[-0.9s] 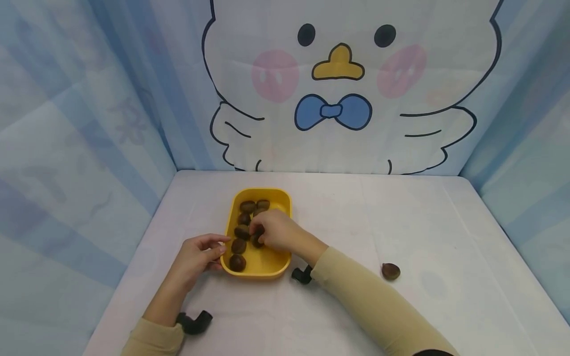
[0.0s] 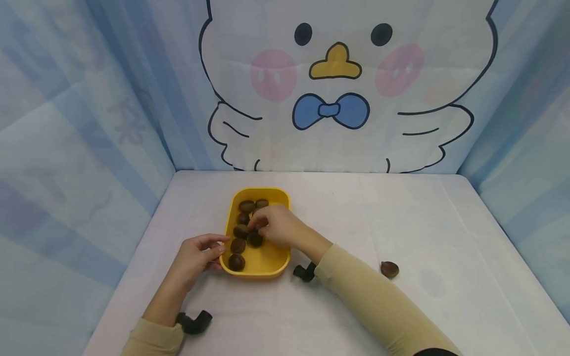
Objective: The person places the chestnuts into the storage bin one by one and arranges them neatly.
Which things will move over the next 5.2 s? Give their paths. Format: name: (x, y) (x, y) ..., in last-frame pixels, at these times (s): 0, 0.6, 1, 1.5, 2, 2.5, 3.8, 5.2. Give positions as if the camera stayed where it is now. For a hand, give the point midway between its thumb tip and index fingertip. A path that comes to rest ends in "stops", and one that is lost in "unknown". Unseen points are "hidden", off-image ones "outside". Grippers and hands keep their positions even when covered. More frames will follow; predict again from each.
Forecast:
brown chestnut: (389, 269) (389, 269) (389, 269) (389, 269) (389, 269) (389, 269) (362, 255) (283, 233)
right hand: (257, 229) (277, 224) (308, 228) (345, 237) (368, 244) (383, 261) (360, 256) (284, 232)

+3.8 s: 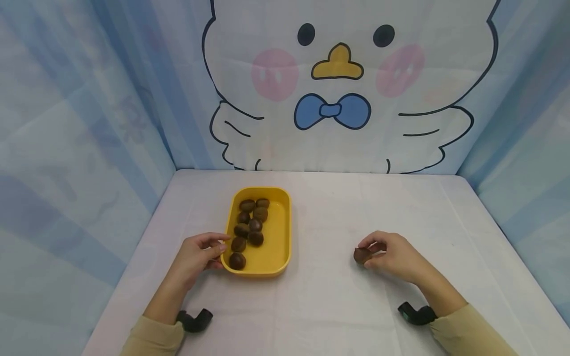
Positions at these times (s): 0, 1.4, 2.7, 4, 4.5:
brown chestnut: (362, 255) (285, 232) (255, 253) stops
right hand: (361, 256) (286, 232) (258, 252) (261, 237) (289, 217)

